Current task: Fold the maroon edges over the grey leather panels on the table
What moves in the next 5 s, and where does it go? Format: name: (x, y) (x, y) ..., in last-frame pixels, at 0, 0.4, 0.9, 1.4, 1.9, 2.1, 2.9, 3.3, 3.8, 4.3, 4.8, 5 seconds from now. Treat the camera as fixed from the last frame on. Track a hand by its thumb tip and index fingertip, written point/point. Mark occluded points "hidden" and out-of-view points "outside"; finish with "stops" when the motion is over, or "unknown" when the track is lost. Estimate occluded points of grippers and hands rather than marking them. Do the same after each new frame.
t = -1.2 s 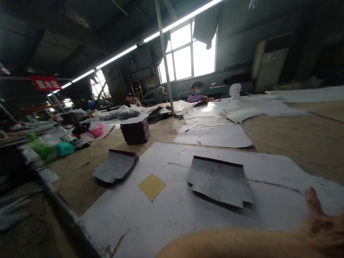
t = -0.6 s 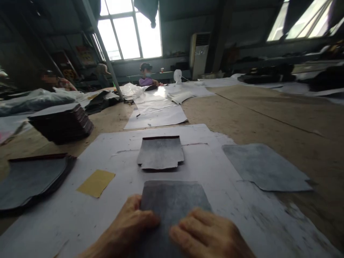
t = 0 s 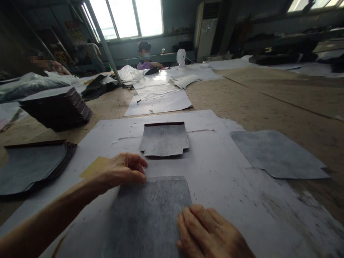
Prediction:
grey leather panel with maroon edge: (150, 219) (160, 223) (163, 218) (163, 219) (164, 218) (164, 219) (162, 217) (160, 218) (150, 217) (145, 218) (141, 214) (140, 214)
left hand: (147, 177)/(148, 170) (172, 186)/(179, 174) (176, 182)/(189, 183) (178, 189)/(189, 186) (180, 190)/(188, 187) (179, 189)/(189, 186) (161, 190)/(171, 181) (161, 190)/(170, 184) (141, 183)/(157, 178) (141, 187)/(154, 183) (127, 184)/(141, 180) (126, 186)/(139, 183)
right hand: (192, 227)/(179, 223) (194, 233)/(182, 228) (192, 231)/(183, 229) (194, 227)/(182, 224) (202, 191)/(188, 185) (201, 193)/(187, 185) (200, 198)/(179, 185) (209, 174)/(197, 172) (178, 190)/(167, 184) (166, 194)/(160, 184) (157, 192)/(149, 185) (155, 191)/(146, 184)

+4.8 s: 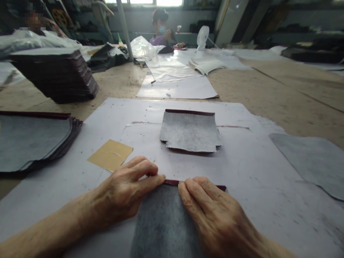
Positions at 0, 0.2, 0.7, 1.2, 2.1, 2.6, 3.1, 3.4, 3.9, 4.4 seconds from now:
grey leather panel with maroon edge: (175, 226) (173, 226) (169, 218) (170, 220) (168, 221) (171, 222) (170, 223) (170, 224) (174, 223) (171, 224)
left hand: (151, 181)/(170, 179) (150, 185)/(167, 182) (152, 188)/(162, 190) (135, 194)/(147, 196) (134, 198)/(143, 201) (134, 198)/(141, 201) (134, 198)/(142, 201) (132, 198)/(136, 203) (138, 188)/(144, 187) (142, 192)/(150, 178)
right hand: (196, 201)/(178, 186) (192, 198)/(174, 184) (174, 192)/(163, 193) (174, 190)/(158, 178) (175, 191)/(148, 176) (180, 191)/(154, 179) (176, 188)/(150, 178) (176, 192)/(145, 182) (176, 185)/(177, 187) (181, 206)/(176, 211)

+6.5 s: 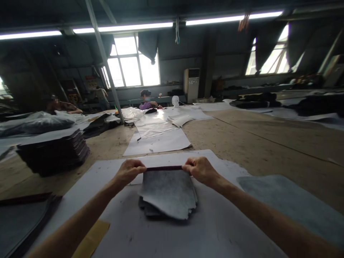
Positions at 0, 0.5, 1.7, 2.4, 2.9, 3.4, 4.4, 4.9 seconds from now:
grey leather panel with maroon edge: (290, 206) (290, 206) (284, 208) outside outside outside outside outside
left hand: (148, 163)/(144, 169) (147, 164)/(145, 165) (171, 200)/(167, 178) outside outside/(160, 243) outside/(192, 257) outside outside
right hand: (181, 162)/(185, 167) (182, 164)/(185, 166) (310, 252)/(291, 234) outside outside outside outside outside

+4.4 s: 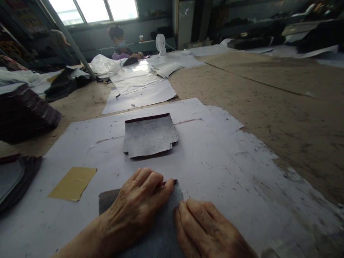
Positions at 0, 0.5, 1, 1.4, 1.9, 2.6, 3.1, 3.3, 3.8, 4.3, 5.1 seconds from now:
grey leather panel with maroon edge: (150, 228) (154, 228) (153, 230) (149, 227) (141, 232) (132, 232) (123, 229) (123, 227) (121, 229) (114, 231) (112, 232)
left hand: (163, 192)/(175, 183) (164, 191)/(177, 182) (143, 192)/(160, 184) (147, 191)/(161, 184) (144, 191)/(157, 188) (127, 197)/(140, 190) (124, 199)/(136, 196) (117, 195)/(130, 183) (108, 202)/(125, 195) (104, 195)/(120, 187) (99, 210)/(116, 198)
right hand: (187, 226)/(174, 220) (193, 194)/(178, 189) (191, 196)/(171, 185) (192, 191)/(170, 185) (165, 197)/(154, 191) (161, 195)/(152, 192) (141, 197)/(136, 194) (146, 197)/(136, 189) (139, 200)/(133, 194) (130, 200)/(124, 197) (121, 202)/(118, 198)

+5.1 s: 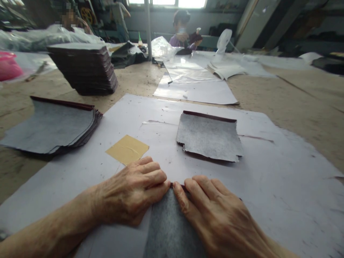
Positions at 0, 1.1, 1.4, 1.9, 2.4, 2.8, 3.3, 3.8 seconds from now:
grey leather panel with maroon edge: (183, 229) (184, 222) (184, 222) (187, 227) (191, 244) (206, 247) (216, 221) (220, 227)
left hand: (159, 194)/(174, 189) (160, 218)/(171, 205) (156, 216)/(170, 205) (158, 220)/(172, 205) (152, 225)/(173, 208) (174, 193)/(172, 201) (193, 174)/(190, 176) (194, 175)/(195, 179)
right hand: (193, 201)/(175, 189) (186, 192)/(165, 180) (188, 193)/(164, 180) (186, 187)/(169, 175) (184, 191)/(180, 192) (197, 194)/(189, 193) (210, 176)/(203, 179) (211, 188)/(200, 174)

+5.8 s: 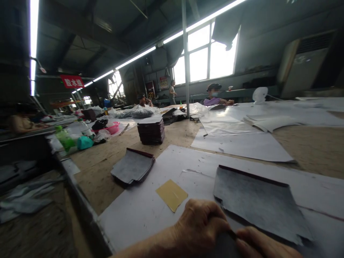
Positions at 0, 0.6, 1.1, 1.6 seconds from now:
grey leather panel with maroon edge: (227, 247) (224, 251) outside outside
left hand: (228, 225)/(230, 228) (223, 228)/(226, 230) (222, 224)/(223, 233) (223, 225)/(220, 229)

